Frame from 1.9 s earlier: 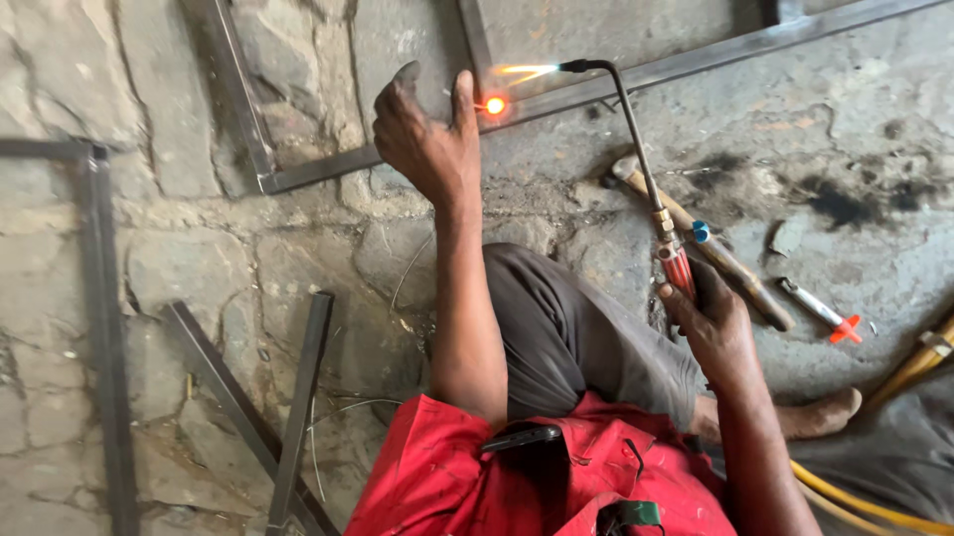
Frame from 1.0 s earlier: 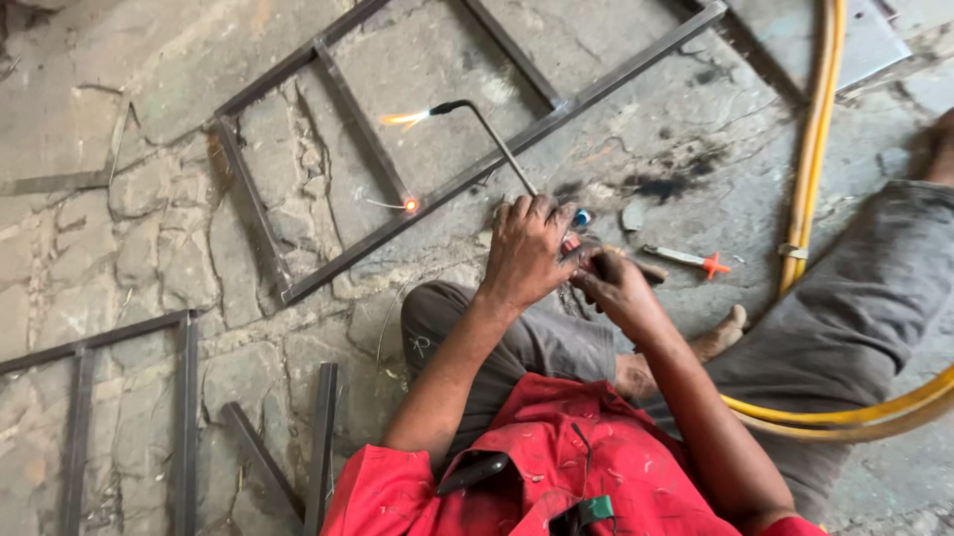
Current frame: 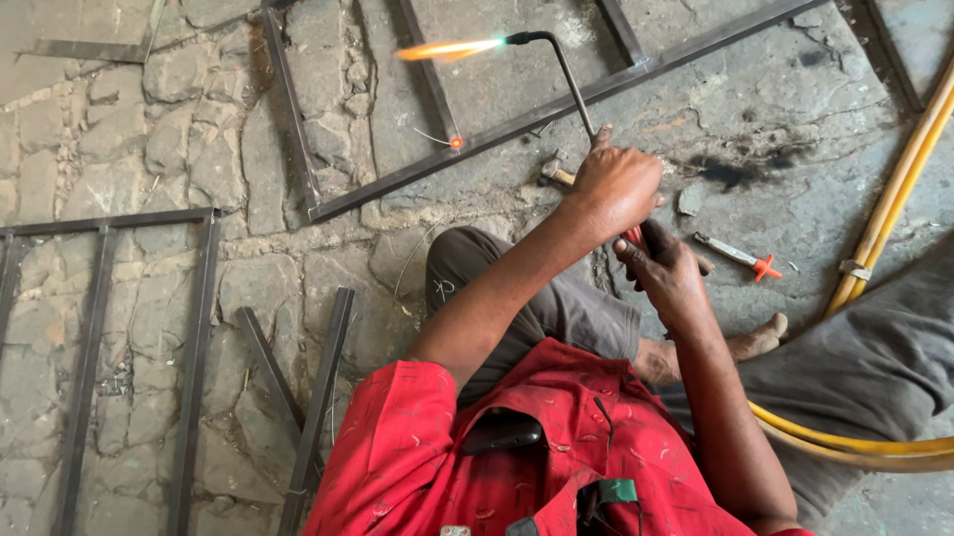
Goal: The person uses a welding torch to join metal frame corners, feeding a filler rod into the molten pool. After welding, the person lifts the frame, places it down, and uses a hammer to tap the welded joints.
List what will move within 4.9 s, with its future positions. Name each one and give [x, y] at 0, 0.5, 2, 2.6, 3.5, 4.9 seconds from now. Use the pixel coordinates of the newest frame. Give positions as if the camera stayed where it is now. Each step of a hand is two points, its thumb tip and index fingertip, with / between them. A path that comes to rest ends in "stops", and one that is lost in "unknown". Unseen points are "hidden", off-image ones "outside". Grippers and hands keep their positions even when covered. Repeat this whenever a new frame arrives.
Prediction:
gas welding torch with red handle: [595, 143] [608, 183] [547, 196] stops
long thin filler rod: hidden [552, 177] [380, 71] [391, 79] stops
left hand: [656, 203]/[630, 194] [562, 230]/[555, 205] [386, 70]/[386, 65] [399, 83]/[398, 75] stops
right hand: [618, 243]/[622, 233] [618, 247]/[617, 235] [560, 236]/[570, 216] stops

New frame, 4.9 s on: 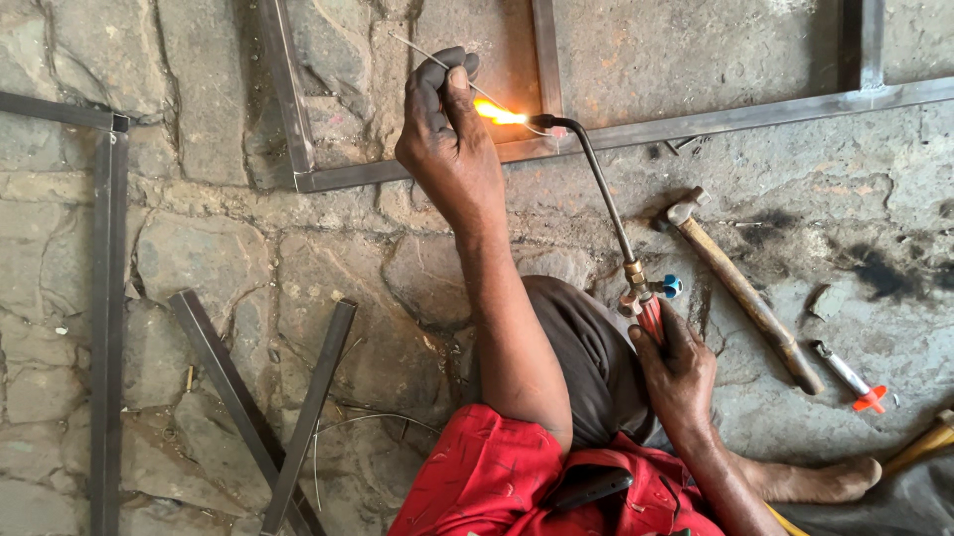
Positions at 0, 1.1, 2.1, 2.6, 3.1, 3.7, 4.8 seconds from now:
gas welding torch with red handle: [630, 261] [652, 260] [662, 258] [665, 259] [662, 260] [682, 258] [679, 266]
long thin filler rod: [450, 69] [450, 69] [442, 80] [445, 82] [450, 85] [446, 87] [455, 90]
left hand: [457, 72]/[455, 55] [454, 76]/[457, 61] [446, 85]/[444, 67] [455, 83]/[453, 71] [458, 85]/[456, 69] [453, 85]/[455, 73] [459, 87]/[458, 77]
right hand: [636, 332]/[657, 300] [662, 331]/[688, 300] [669, 332]/[698, 298] [671, 332]/[700, 300] [670, 333]/[701, 300] [686, 337]/[707, 312] [682, 341]/[716, 309]

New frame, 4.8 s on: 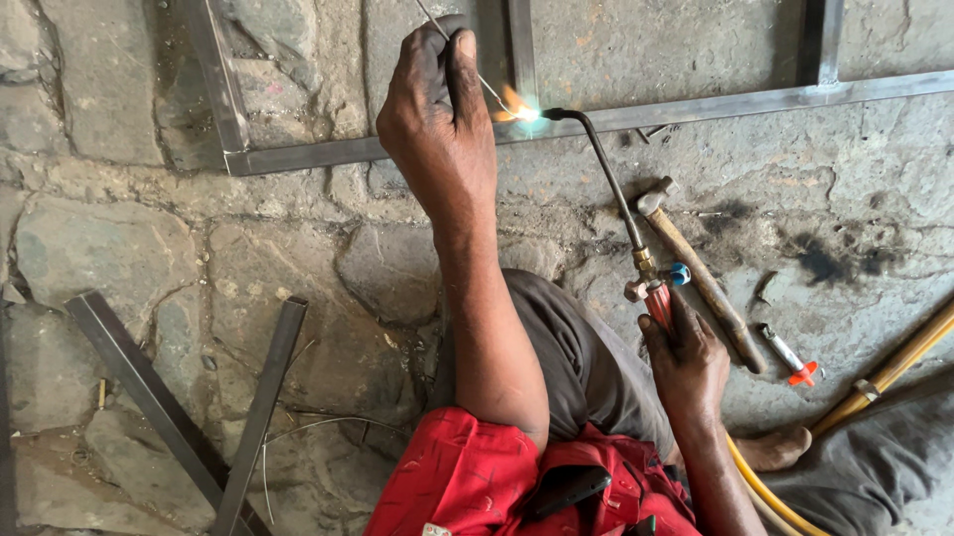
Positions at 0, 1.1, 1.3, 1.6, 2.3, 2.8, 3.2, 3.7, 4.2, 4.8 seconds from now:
gas welding torch with red handle: [639, 249] [781, 266] [791, 270] [784, 265] [646, 252] [648, 250] [653, 250] stops
long thin filler rod: [453, 43] [483, 4] outside [485, 11] [465, 58] [452, 55] [448, 59] [454, 65] [458, 69] [447, 64]
left hand: [461, 40]/[456, 27] outside outside outside [465, 47]/[454, 26] [455, 44]/[445, 45] [452, 45]/[445, 60] [457, 56]/[451, 60] [455, 58]/[438, 46] [455, 58]/[449, 56]
right hand: [643, 321]/[673, 289] [739, 355]/[744, 316] [744, 362]/[747, 322] [746, 360]/[744, 320] [650, 329]/[675, 299] [654, 323]/[683, 292] [659, 324]/[688, 291] stops

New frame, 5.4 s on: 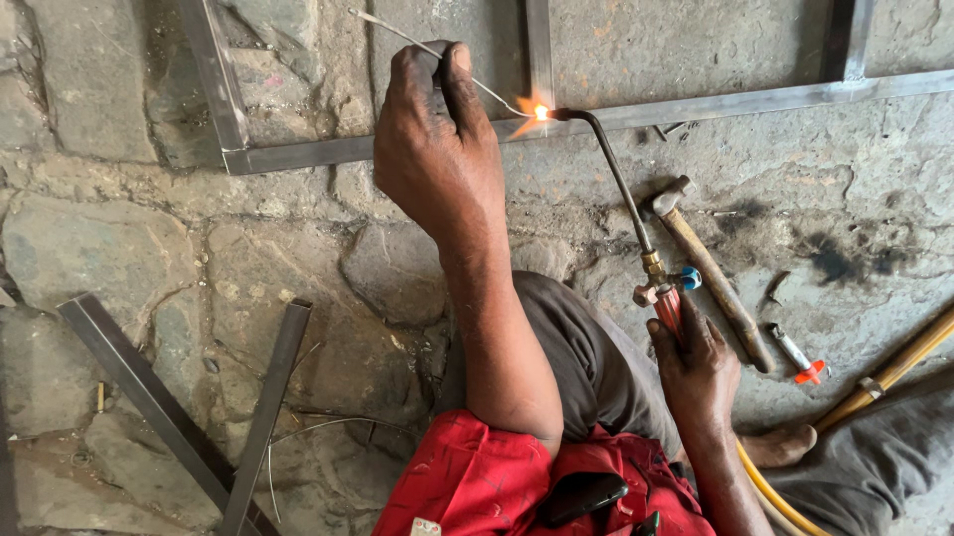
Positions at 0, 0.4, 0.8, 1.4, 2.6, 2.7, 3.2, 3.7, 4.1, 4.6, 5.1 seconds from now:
left hand: [452, 52]/[440, 53] [452, 53]/[441, 55] [447, 51]/[439, 59] [443, 53]/[432, 61] [441, 53]/[427, 63] [441, 53]/[427, 61] [442, 54]/[428, 61] [440, 51]/[429, 57] [442, 52]/[430, 57] [441, 53]/[431, 61] [443, 53]/[429, 68]

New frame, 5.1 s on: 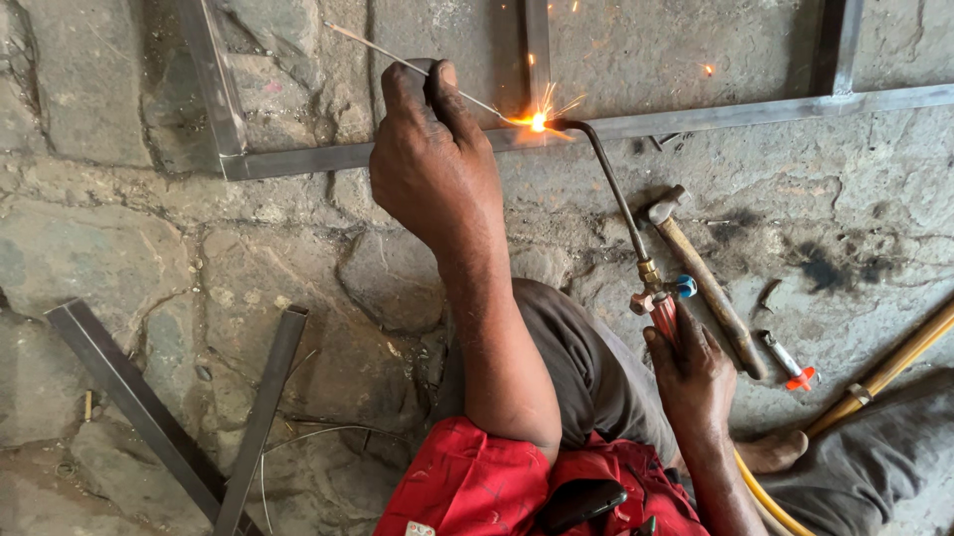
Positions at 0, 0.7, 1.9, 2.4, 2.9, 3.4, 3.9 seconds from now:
long thin filler rod: [425, 73] [419, 68] [418, 70] [415, 72] [414, 76] [409, 73] [404, 70]

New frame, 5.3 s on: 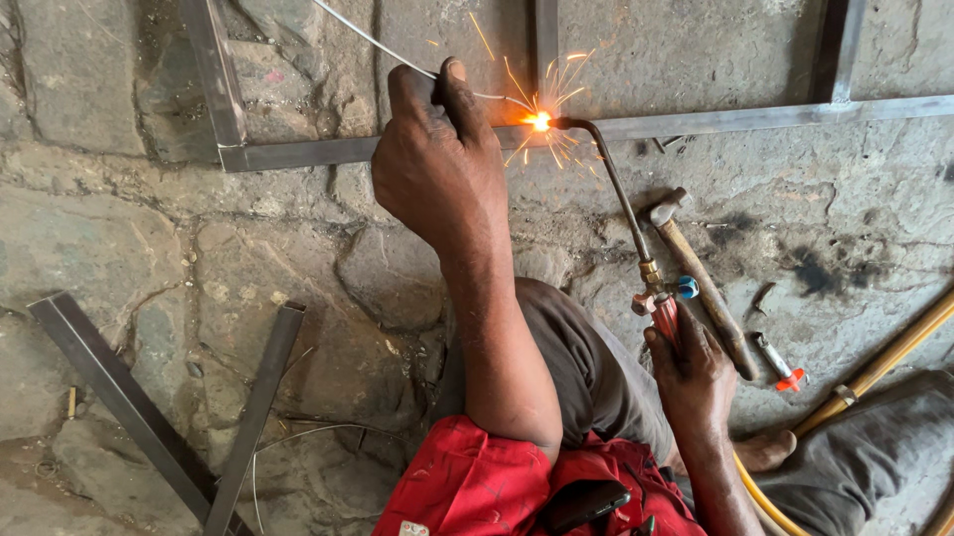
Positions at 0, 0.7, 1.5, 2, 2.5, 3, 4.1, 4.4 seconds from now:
long thin filler rod: [411, 65] [409, 60] [393, 61] [399, 55] stops
left hand: [452, 60]/[435, 91] [458, 64]/[455, 103] [458, 65]/[455, 87] [466, 66]/[461, 91] [469, 67]/[464, 92] [470, 61]/[466, 99] [473, 64]/[467, 81] [474, 65]/[468, 81]

